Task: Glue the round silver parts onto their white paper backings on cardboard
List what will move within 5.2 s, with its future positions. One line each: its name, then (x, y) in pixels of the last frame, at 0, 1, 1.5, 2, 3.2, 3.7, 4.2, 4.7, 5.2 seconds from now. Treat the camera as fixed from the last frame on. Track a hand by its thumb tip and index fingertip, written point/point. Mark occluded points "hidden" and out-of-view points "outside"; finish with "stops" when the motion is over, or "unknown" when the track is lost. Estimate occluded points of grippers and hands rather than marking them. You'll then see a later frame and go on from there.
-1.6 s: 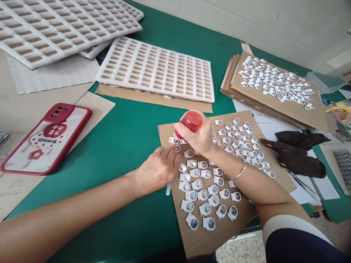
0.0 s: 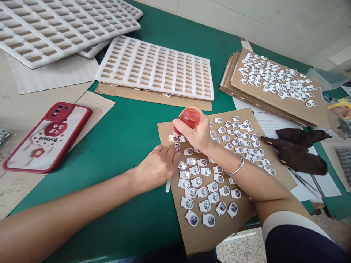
thin metal tweezers: (171, 171) (163, 163) (159, 158) (159, 158) (155, 151) (155, 149) (155, 149) (154, 148) (153, 146)
left hand: (173, 157)/(174, 156) (170, 154)/(173, 157) (172, 151)/(171, 155) (173, 151)/(173, 155) (170, 148)/(174, 147) (170, 147)/(172, 145) stops

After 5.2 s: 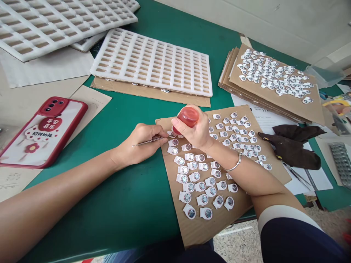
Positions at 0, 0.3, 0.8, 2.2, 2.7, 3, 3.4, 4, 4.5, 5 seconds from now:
red glue squeeze bottle: (186, 118) (186, 118) (187, 118) (209, 97) (201, 107) (196, 111) stops
thin metal tweezers: (150, 141) (151, 141) (150, 141) (172, 151) (180, 162) stops
left hand: (166, 140)/(168, 141) (167, 140)/(169, 139) (167, 140)/(169, 140) (183, 144)/(184, 145) (182, 148)/(184, 152) (183, 149)/(184, 148) stops
right hand: (172, 120)/(181, 118) (171, 121)/(180, 118) (172, 121)/(181, 118) (210, 80)/(204, 96) (188, 103)/(194, 110) (181, 111)/(191, 113) (181, 113)/(191, 114) (181, 113)/(190, 114) (182, 112)/(191, 112) (183, 110)/(192, 111)

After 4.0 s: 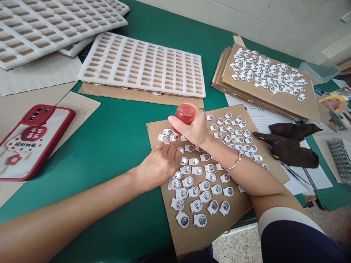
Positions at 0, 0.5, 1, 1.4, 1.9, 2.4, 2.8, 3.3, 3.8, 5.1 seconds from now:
red glue squeeze bottle: (184, 115) (184, 115) (185, 114) (186, 113) (185, 115) (184, 110) (197, 117) (202, 120) (199, 120) (198, 125)
thin metal tweezers: (172, 169) (173, 169) (172, 169) (172, 169) (171, 169) (166, 161) (164, 160) (160, 152) stops
left hand: (174, 155)/(175, 155) (174, 154)/(176, 154) (174, 154)/(176, 153) (175, 153)/(176, 153) (173, 154)/(175, 155) (172, 153)/(176, 153) (172, 152)/(175, 152) (173, 147)/(174, 148) stops
right hand: (168, 118)/(179, 118) (169, 117)/(180, 116) (170, 115)/(181, 115) (171, 114)/(182, 114) (170, 118)/(180, 115) (169, 114)/(179, 113) (185, 115)/(191, 113) (191, 117)/(196, 117) (187, 118)/(193, 119) (183, 127)/(192, 122)

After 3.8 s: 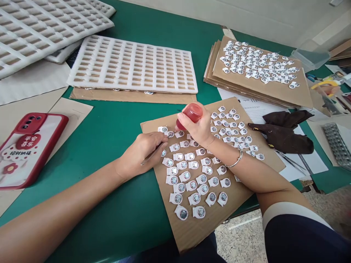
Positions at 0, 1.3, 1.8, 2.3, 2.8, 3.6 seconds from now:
red glue squeeze bottle: (190, 115) (189, 121) (189, 120) (188, 121) stops
thin metal tweezers: (154, 151) (154, 150) (152, 148) (149, 142) (147, 139) (145, 138)
left hand: (167, 145)/(169, 146) (166, 145)/(168, 147) (165, 144)/(167, 144) (165, 141)/(167, 139) (166, 139)/(165, 138) (166, 138)/(163, 139)
right hand: (178, 115)/(184, 115) (174, 123)/(183, 118) (174, 123)/(182, 118) (173, 124)/(182, 120) (171, 126)/(179, 120) (171, 126)/(178, 120)

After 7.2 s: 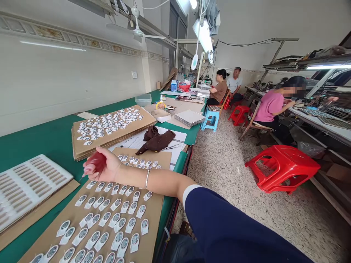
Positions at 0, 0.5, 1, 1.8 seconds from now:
red glue squeeze bottle: (96, 163) (102, 159) (124, 147) (148, 140)
right hand: (96, 149)/(87, 161) (104, 148)/(96, 157) (126, 137)/(121, 145) (150, 131)/(146, 137)

